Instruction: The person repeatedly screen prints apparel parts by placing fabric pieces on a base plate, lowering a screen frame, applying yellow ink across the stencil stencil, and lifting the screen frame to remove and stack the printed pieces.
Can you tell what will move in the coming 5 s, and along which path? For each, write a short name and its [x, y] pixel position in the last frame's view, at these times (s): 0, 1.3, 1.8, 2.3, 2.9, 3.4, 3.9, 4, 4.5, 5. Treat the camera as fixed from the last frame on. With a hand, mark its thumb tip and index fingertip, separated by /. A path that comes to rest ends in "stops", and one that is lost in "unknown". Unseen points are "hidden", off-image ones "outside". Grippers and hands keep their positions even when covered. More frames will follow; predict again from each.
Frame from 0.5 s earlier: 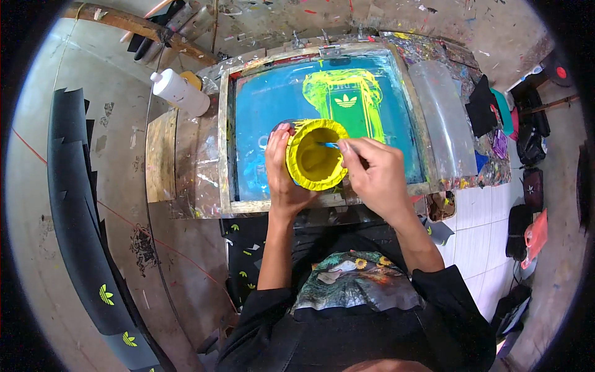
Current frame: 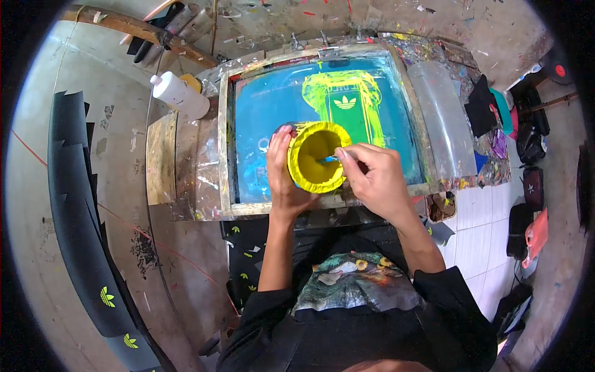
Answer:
yellow ink tub: [318, 157] [319, 158] [321, 158] [321, 159] [320, 158] [321, 160] [309, 145] [309, 140] [332, 90] [324, 63]
blue-handled ink spoon: [332, 159] [335, 150] [334, 159] [337, 148] [339, 150] [334, 163] [336, 127] [329, 122] [347, 92] [352, 63]
left hand: [330, 167]/[289, 133] [328, 167]/[290, 135] [329, 167]/[291, 133] [329, 169]/[292, 135] [328, 167]/[292, 134] [329, 168]/[291, 134] [330, 161]/[277, 125] [330, 157]/[278, 121] [335, 115]/[305, 75] [325, 93]/[302, 54]
right hand: [342, 151]/[342, 154] [343, 153]/[343, 154] [343, 153]/[344, 155] [345, 151]/[345, 153] [345, 151]/[347, 156] [344, 157]/[344, 155] [354, 144]/[353, 130] [347, 141]/[345, 126] [350, 104]/[349, 104] [365, 68]/[358, 75]

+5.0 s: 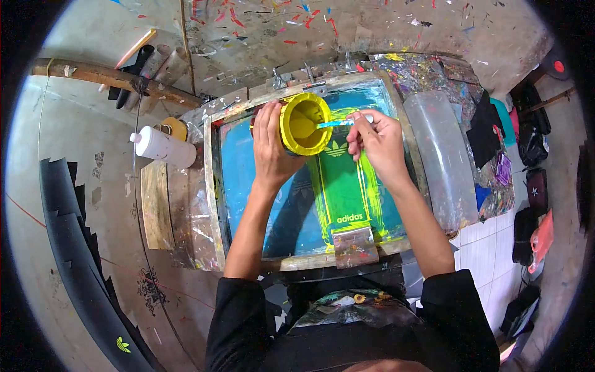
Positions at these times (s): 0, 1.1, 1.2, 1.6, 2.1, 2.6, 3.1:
yellow ink tub: [303, 125] [277, 124] [277, 124] [287, 120] [397, 45] [417, 56] [416, 63]
blue-handled ink spoon: [335, 124] [357, 110] [353, 110] [291, 101] [406, 33] [423, 45] [426, 45]
small wooden squeegee: [354, 247] [354, 247] [354, 247] [354, 247] [354, 247] [348, 233] [343, 219]
left hand: [311, 142]/[281, 105] [285, 142]/[258, 102] [286, 143]/[260, 102] [292, 141]/[270, 95] [413, 59]/[382, 26] [414, 71]/[386, 37] [313, 270]/[297, 251]
right hand: [354, 114]/[346, 122] [378, 102]/[370, 106] [375, 102]/[368, 106] [295, 85]/[299, 83] [423, 232]/[424, 225] [372, 263]/[379, 248] [343, 227]/[342, 213]

